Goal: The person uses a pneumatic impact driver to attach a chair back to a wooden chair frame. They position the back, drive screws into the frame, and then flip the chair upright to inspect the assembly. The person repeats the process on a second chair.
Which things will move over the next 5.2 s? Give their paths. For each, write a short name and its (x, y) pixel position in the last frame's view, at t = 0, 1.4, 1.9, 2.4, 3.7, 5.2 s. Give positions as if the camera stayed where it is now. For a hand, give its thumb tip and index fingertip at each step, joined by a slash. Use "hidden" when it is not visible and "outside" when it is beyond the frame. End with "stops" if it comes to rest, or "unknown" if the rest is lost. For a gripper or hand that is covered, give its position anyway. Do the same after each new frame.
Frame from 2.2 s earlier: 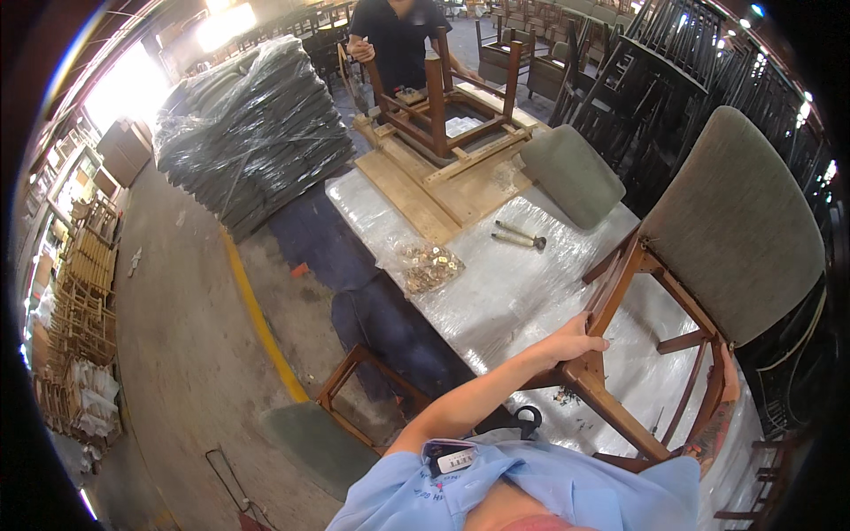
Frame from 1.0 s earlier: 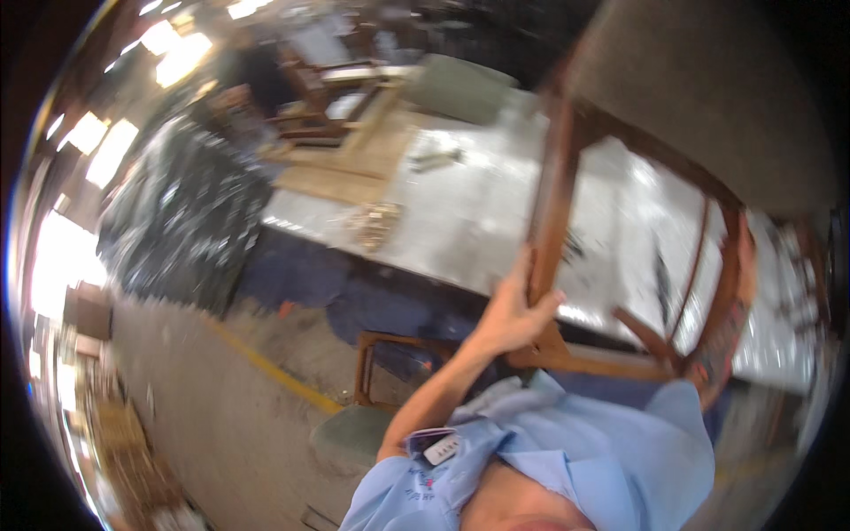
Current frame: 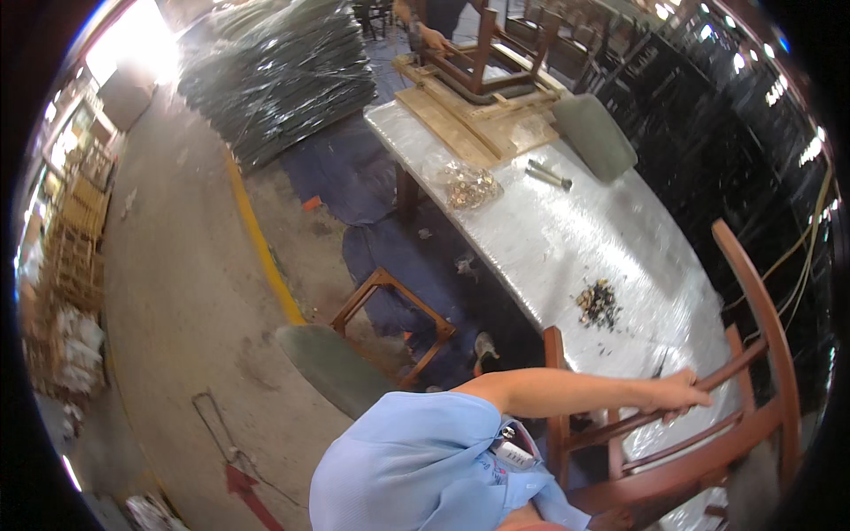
wooden chair with green padded back: (704, 458) (441, 417) (388, 377) (371, 343) (329, 341) (333, 344)
left hand: (713, 397)/(695, 403) (495, 509)/(463, 496) (402, 359)/(388, 354) (385, 325)/(378, 320) (358, 407)/(350, 412) (386, 412)/(381, 411)

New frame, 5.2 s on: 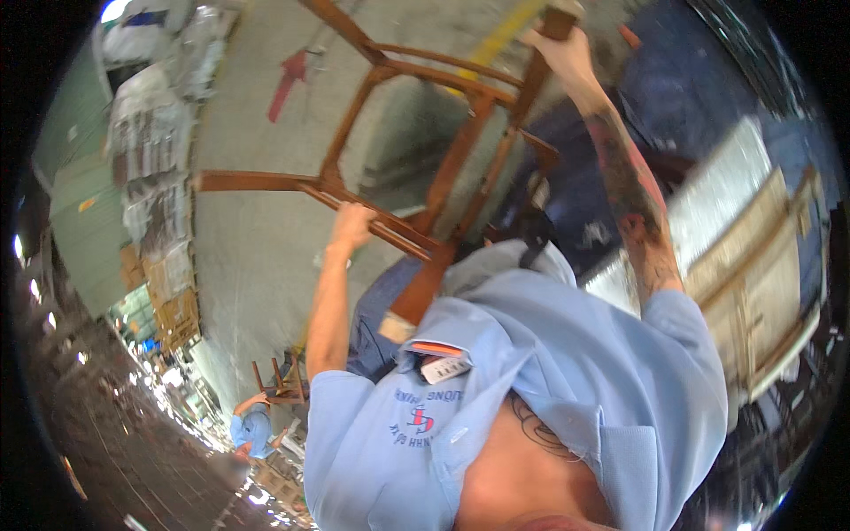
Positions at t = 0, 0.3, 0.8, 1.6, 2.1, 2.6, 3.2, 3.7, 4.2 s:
wooden chair with green padded back: (418, 153) (412, 156) (423, 168) (420, 190) (416, 185) (411, 192) (364, 178) hidden hidden
left hand: (372, 228)/(372, 223) (370, 240)/(363, 241) (392, 255)/(383, 256) (388, 261)/(391, 257) (401, 238)/(404, 236) (416, 272)/(400, 255) (342, 372)/(350, 371) (371, 374)/(373, 369) (346, 384)/(345, 382)
right hand: (529, 33)/(538, 34) (502, 29)/(518, 38) (521, 70)/(534, 66) (566, 104)/(580, 100) (598, 121)/(609, 110) (514, 242)/(522, 248) (372, 266)/(381, 265) (285, 312)/(289, 308) (273, 350)/(275, 347)

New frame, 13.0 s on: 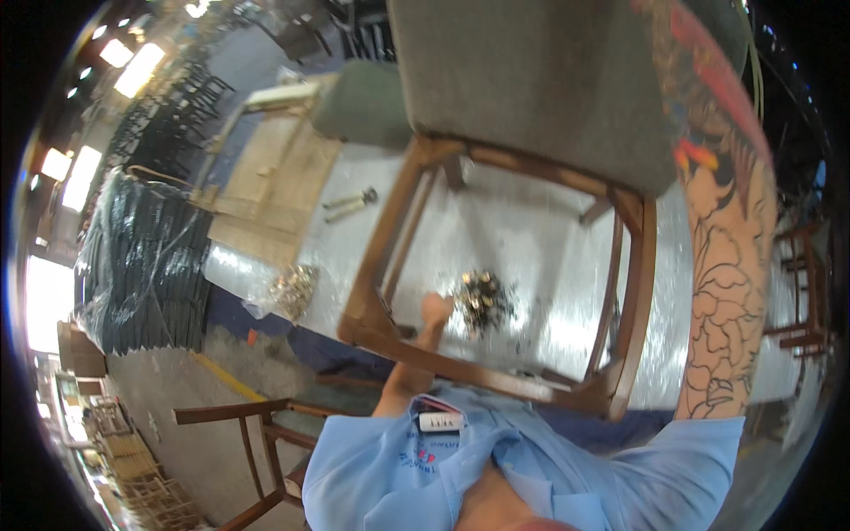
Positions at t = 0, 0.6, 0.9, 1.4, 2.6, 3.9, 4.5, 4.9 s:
wooden chair with green padded back: (518, 212) (518, 208) (522, 202) (504, 209) (497, 208) (511, 207) stops
small brass bracket: hidden hidden hidden (355, 188) (401, 159) stops
left hand: (446, 299)/(433, 304) (457, 295)/(457, 307) (430, 392)/(430, 390) (368, 190)/(368, 179) (340, 174)/(349, 171) (437, 272)/(466, 248) (500, 205)/(513, 214) (494, 210)/(507, 213)
right hand: outside outside outside outside outside (480, 312)/(470, 303) (521, 213)/(521, 204) (512, 221)/(508, 211)

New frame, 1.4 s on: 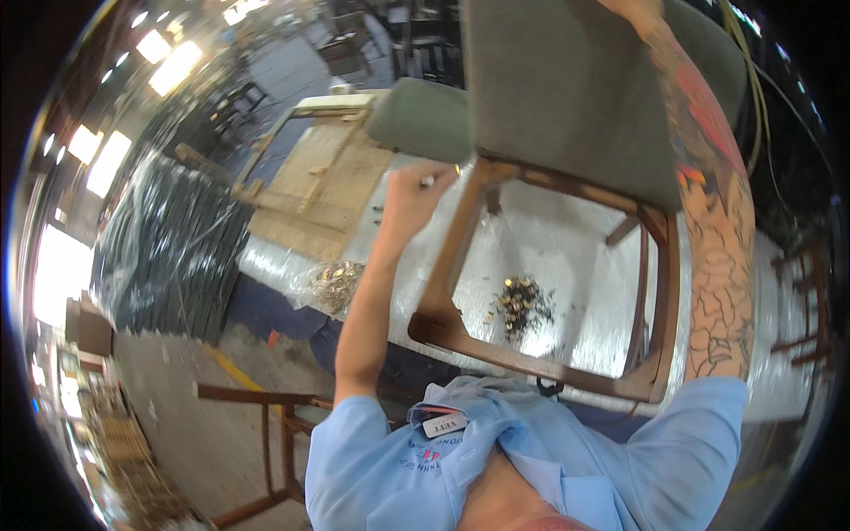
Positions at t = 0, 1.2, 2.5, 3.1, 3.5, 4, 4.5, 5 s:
small brass bracket: (457, 169) (494, 156) stops
small brass bracket: hidden hidden hidden hidden (581, 214) (576, 210) (698, 217) (680, 231)
left hand: (470, 171)/(469, 163) (437, 158)/(445, 157) (529, 242)/(551, 229) (572, 206)/(581, 215) (566, 210)/(576, 214) (555, 206)/(558, 201) (572, 180)/(562, 177) (575, 184)/(560, 182)
right hand: outside outside (563, 278)/(558, 268) (590, 214)/(591, 206) (583, 218)/(580, 210) (591, 213)/(586, 205) (693, 216)/(690, 209) (673, 234)/(683, 226)

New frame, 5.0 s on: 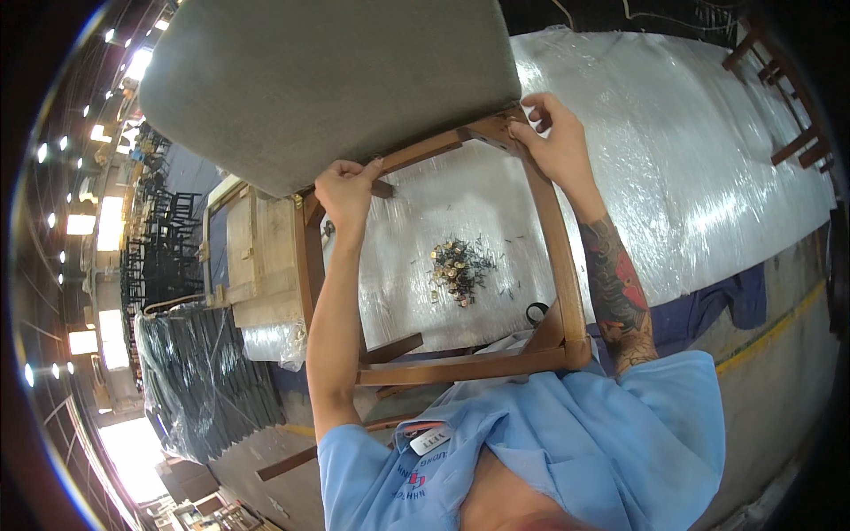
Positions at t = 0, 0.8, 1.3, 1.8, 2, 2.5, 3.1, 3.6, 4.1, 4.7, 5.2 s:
pneumatic impact driver: (616, 293) (616, 293) hidden hidden hidden (645, 313) (578, 465) (403, 470) (355, 445) (360, 389) (382, 370)
small black screws: hidden hidden hidden hidden (479, 250) (487, 235) (492, 231) (482, 232) (474, 213) (444, 166) (423, 169)
left hand: (379, 162)/(365, 172) (286, 388)/(305, 382) (503, 264)/(503, 232) (489, 251)/(491, 248) (479, 243)/(479, 243) (480, 226)/(485, 228) (483, 225)/(487, 227) (480, 221)/(483, 228) (462, 207)/(470, 203) (430, 166)/(441, 158) (413, 169)/(421, 159)
right hand: (515, 126)/(528, 105) (621, 217)/(639, 211) (612, 246)/(627, 233) (603, 240)/(616, 234) (610, 251)/(605, 252) (670, 274)/(652, 275) (720, 318)/(693, 280) (625, 302)/(601, 275) (542, 293)/(514, 275) (492, 314)/(474, 300) (484, 313)/(467, 303)

